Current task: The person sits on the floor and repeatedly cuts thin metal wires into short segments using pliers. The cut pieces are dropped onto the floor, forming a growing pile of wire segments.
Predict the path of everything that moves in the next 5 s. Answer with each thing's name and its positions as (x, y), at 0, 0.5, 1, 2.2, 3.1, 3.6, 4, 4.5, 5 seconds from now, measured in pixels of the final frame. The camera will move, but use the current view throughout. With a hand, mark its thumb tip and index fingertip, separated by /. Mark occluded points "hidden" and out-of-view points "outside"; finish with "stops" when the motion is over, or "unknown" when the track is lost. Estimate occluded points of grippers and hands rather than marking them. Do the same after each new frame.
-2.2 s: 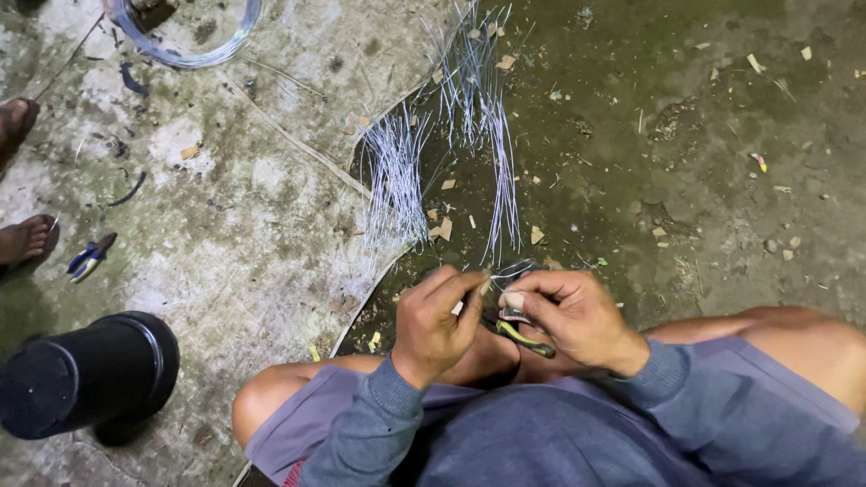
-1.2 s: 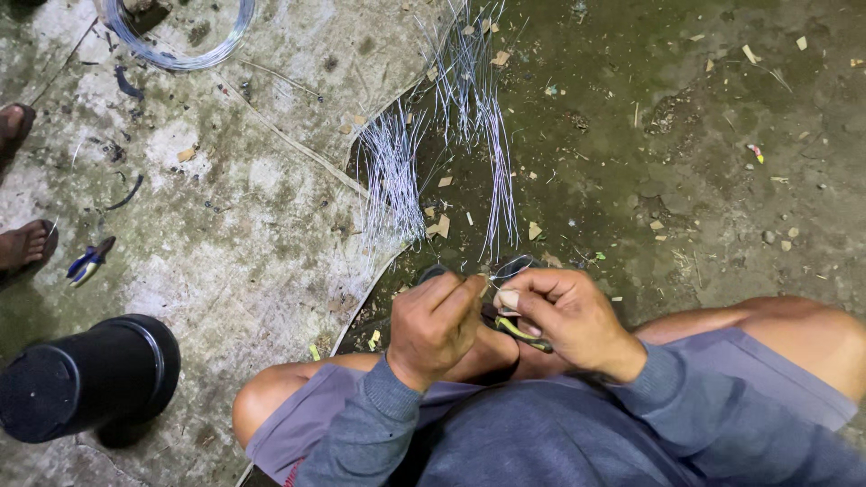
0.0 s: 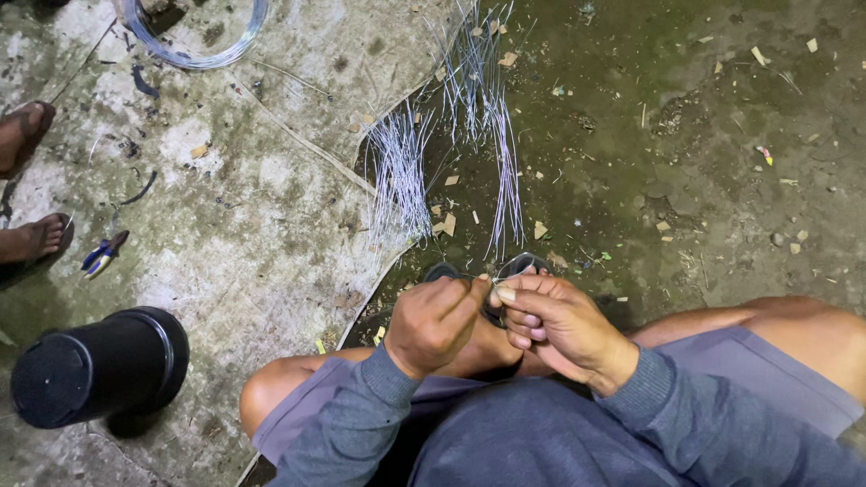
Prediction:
pliers with yellow-green handles: (517, 328) (517, 328) (517, 328) (501, 316) (508, 279) (517, 279) (507, 283) (509, 284) (516, 277)
small bunch of long thin wires: (491, 283) (507, 279) (504, 279) (321, 220) (403, 220) (403, 208) (416, 196) (418, 197) (405, 176)
left hand: (474, 301)/(484, 282) (491, 294)/(489, 284) (482, 292)/(488, 283) (387, 269)/(388, 257) (439, 292)/(439, 268) (446, 300)/(447, 276) (461, 308)/(461, 284) (464, 313)/(462, 297) (451, 297)/(451, 279)
right hand: (509, 296)/(499, 306) (531, 252)/(525, 269) (558, 244)/(568, 267) (525, 318)/(524, 307) (506, 315)/(504, 326) (558, 299)/(541, 265) (547, 298)/(530, 267) (555, 306)/(537, 275) (524, 306)/(503, 288)

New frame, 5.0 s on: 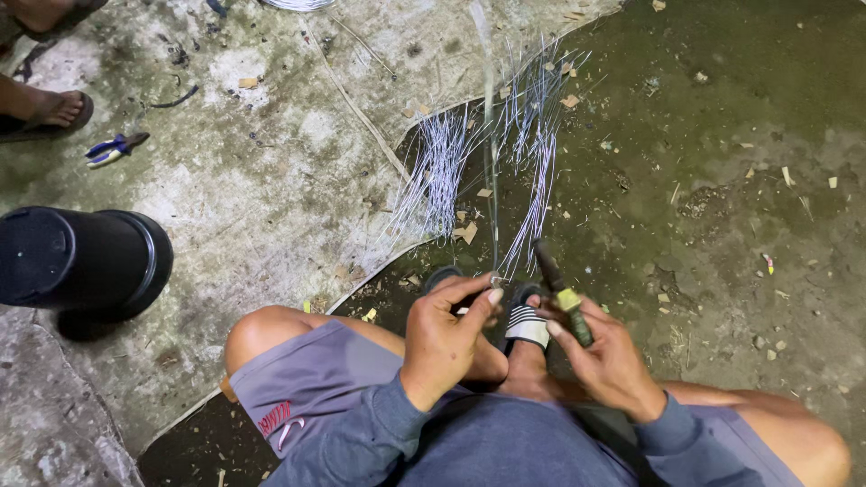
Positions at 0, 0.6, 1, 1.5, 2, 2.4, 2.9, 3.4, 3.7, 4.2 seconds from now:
pliers with yellow-green handles: (564, 298) (550, 329) (546, 332) (548, 335) (548, 337) (550, 335) (594, 311) (550, 341) stops
small bunch of long thin wires: (492, 169) (584, 190) (573, 199) (571, 206) (581, 213) (584, 209) (591, 203) (606, 220) (604, 219) (599, 211)
left hand: (496, 297)/(499, 280) (494, 301)/(496, 296) (491, 299)/(498, 303) (488, 302)/(498, 304) (491, 307)/(496, 309) (492, 308)/(498, 307) (492, 307)/(508, 296) (490, 303)/(500, 305) (489, 303)/(499, 306) (501, 307)/(500, 290)
right hand: (553, 329)/(537, 305) (553, 368)/(550, 357) (549, 369)/(541, 342) (543, 368)/(540, 349) (547, 366)/(541, 354) (547, 366)/(534, 347) (561, 335)/(550, 330) (541, 370)/(532, 348) (540, 368)/(538, 350) (543, 366)/(542, 346)

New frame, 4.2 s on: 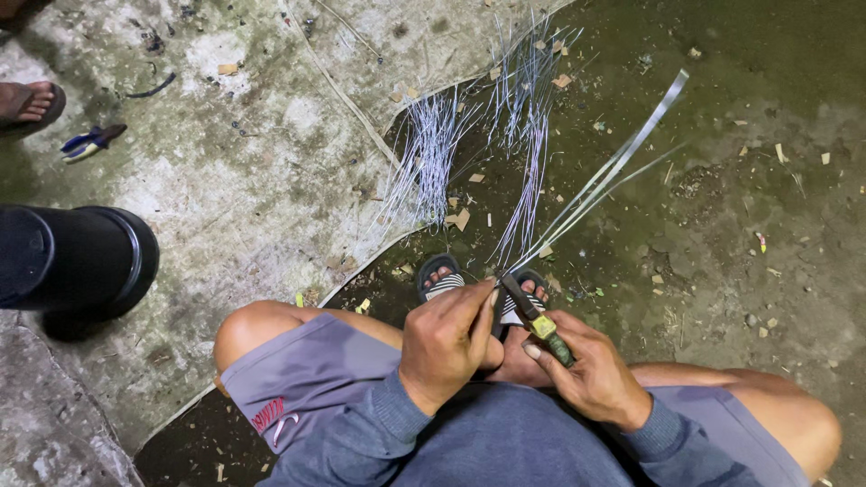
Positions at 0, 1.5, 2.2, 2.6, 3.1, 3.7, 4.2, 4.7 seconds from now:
pliers with yellow-green handles: (540, 325) (502, 317) (515, 334) (515, 334) (515, 334) (515, 334) (515, 334) (490, 321)
small bunch of long thin wires: (589, 196) (596, 212) (587, 217) (613, 235) (613, 235) (541, 233) (550, 83) hidden
left hand: (491, 298)/(489, 281) (478, 284)/(485, 276) (488, 288)/(488, 276) (494, 295)/(493, 288) (494, 308)/(496, 306) (487, 322)/(486, 322) (479, 320)/(476, 320) (478, 322)/(471, 320)
right hand: (536, 353)/(534, 334) (501, 309)/(514, 295) (544, 270)/(538, 280) (509, 291)/(503, 289) (509, 304)/(504, 300) (499, 290)/(496, 297) (531, 134)/(546, 128) (504, 347)/(506, 308)

